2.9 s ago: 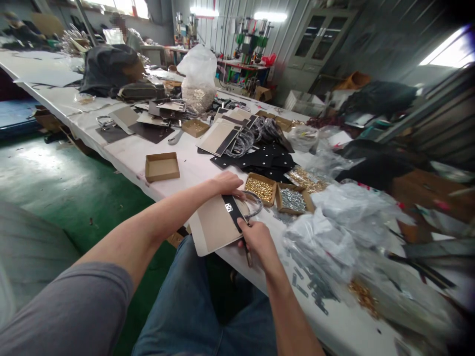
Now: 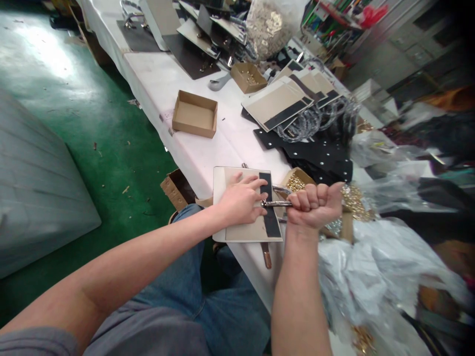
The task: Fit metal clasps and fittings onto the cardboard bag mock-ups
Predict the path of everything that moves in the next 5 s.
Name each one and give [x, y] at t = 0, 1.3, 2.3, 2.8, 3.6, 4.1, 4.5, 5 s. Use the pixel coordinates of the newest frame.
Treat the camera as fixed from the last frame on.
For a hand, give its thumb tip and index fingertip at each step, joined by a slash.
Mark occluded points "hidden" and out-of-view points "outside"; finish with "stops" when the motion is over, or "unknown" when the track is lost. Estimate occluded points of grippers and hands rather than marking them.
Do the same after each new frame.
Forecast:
dark brown bag panel with handle and beige backing: [246, 206] [244, 207] [246, 207] [247, 210] [260, 218] [262, 214] [265, 211] [288, 184]
dark metal hand tool: [286, 204] [277, 201] [281, 201] [288, 196] [317, 239] [387, 296] [343, 334] [330, 316]
left hand: [264, 211]/[269, 202] [266, 212]/[266, 207] [268, 213]/[270, 203] [270, 214]/[276, 198] [225, 241]/[225, 201] [233, 242]/[257, 226] [242, 236]/[270, 222] [260, 205]/[270, 181]
right hand: [344, 182]/[322, 205] [307, 175]/[297, 201] [314, 171]/[301, 199] [356, 157]/[328, 191] [336, 223]/[336, 230] [442, 297]/[418, 295] [353, 332]/[361, 353] [352, 334]/[355, 344]

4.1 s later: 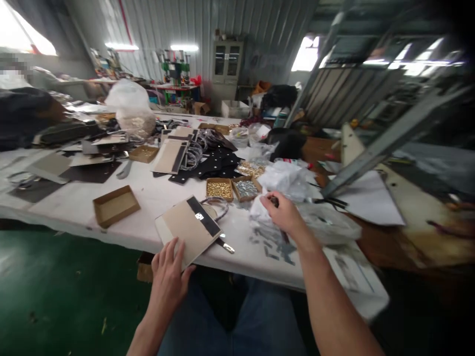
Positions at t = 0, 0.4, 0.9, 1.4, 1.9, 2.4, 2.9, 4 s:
dark brown bag panel with handle and beige backing: [188, 230] [188, 227] [176, 208] [148, 208] [212, 278] [205, 295] [203, 308] [205, 325]
dark metal hand tool: [278, 211] [304, 250] [291, 247] [295, 250] [298, 253] stops
left hand: [187, 264]/[187, 240] [189, 254]/[192, 231] [169, 230]/[166, 214] [123, 238]/[130, 225] [170, 297]/[179, 292] [172, 293]/[169, 291] [162, 289]/[165, 284] [159, 286]/[157, 307]
right hand: [261, 199]/[265, 203] [287, 244]/[301, 251] [282, 246]/[295, 249] [249, 234]/[252, 223] [222, 251]/[230, 218] [222, 272]/[230, 253] [224, 258]/[225, 241] [218, 262]/[223, 248]

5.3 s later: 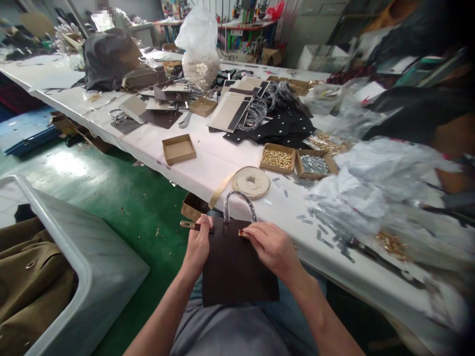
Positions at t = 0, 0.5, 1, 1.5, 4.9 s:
right hand: [249, 236]/[243, 233] [251, 237]/[248, 236] [253, 237]/[250, 238] [250, 240]/[246, 229] [415, 205]/[410, 210]

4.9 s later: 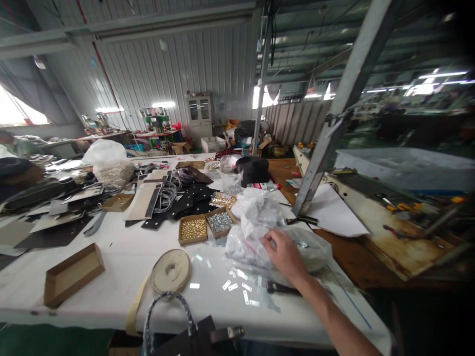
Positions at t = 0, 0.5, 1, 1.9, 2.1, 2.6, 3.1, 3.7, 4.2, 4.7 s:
dark brown bag panel with handle and beige backing: hidden hidden [174, 322] [180, 308] [179, 305] [178, 302] stops
white tissue packet of gold fittings: [249, 243] [249, 243] [250, 241] [253, 246] [253, 246] [252, 245] [250, 246] [243, 242] [252, 254] [248, 251]
right hand: [264, 238]/[266, 242] [266, 253]/[267, 237] [265, 245]/[261, 238] [278, 251]/[274, 249] [281, 256]/[278, 255] [273, 243]/[270, 240] [272, 232]/[271, 228] [265, 230]/[267, 225] [257, 235]/[255, 229] [257, 251]/[258, 250]

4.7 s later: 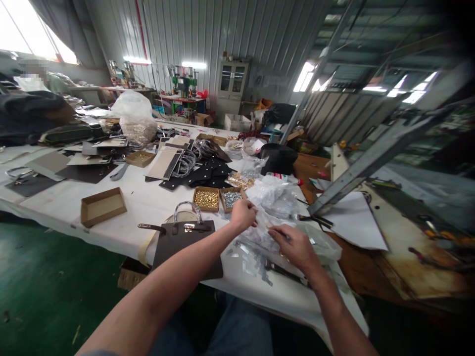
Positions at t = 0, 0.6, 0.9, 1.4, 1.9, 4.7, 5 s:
left hand: [258, 211]/[258, 215] [250, 210]/[249, 210] [263, 211]/[262, 212] [268, 201]/[268, 204] [263, 198]/[261, 201] unknown
right hand: [271, 233]/[270, 232] [276, 249]/[281, 255] [267, 227]/[263, 224] [264, 225]/[270, 222] [266, 226]/[273, 227] [228, 269]/[224, 260] [269, 231]/[266, 228]

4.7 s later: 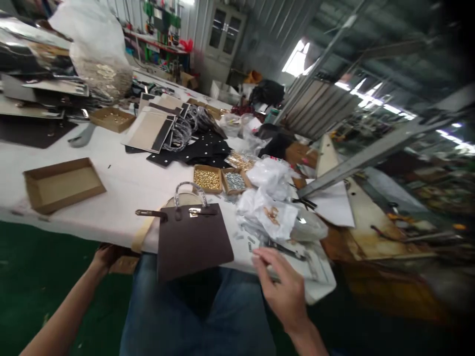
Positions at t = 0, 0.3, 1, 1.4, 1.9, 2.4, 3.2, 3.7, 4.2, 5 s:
dark brown bag panel with handle and beige backing: [193, 240] [193, 240] [193, 240] [196, 240] [194, 237] [193, 236] [202, 249] [206, 244] [199, 249] [203, 261]
small gold metal fitting: hidden [279, 215] [301, 214] [285, 227] [247, 242] [217, 260] [197, 233] [199, 234] [199, 246] [186, 256]
right hand: [256, 263]/[251, 253] [285, 219]/[279, 214] [303, 214]/[297, 211] [288, 236]/[281, 224] [252, 248]/[249, 230] [221, 263]/[218, 254] [202, 235]/[199, 234] [205, 235]/[200, 232] [204, 239]/[202, 235] [193, 257]/[190, 249]

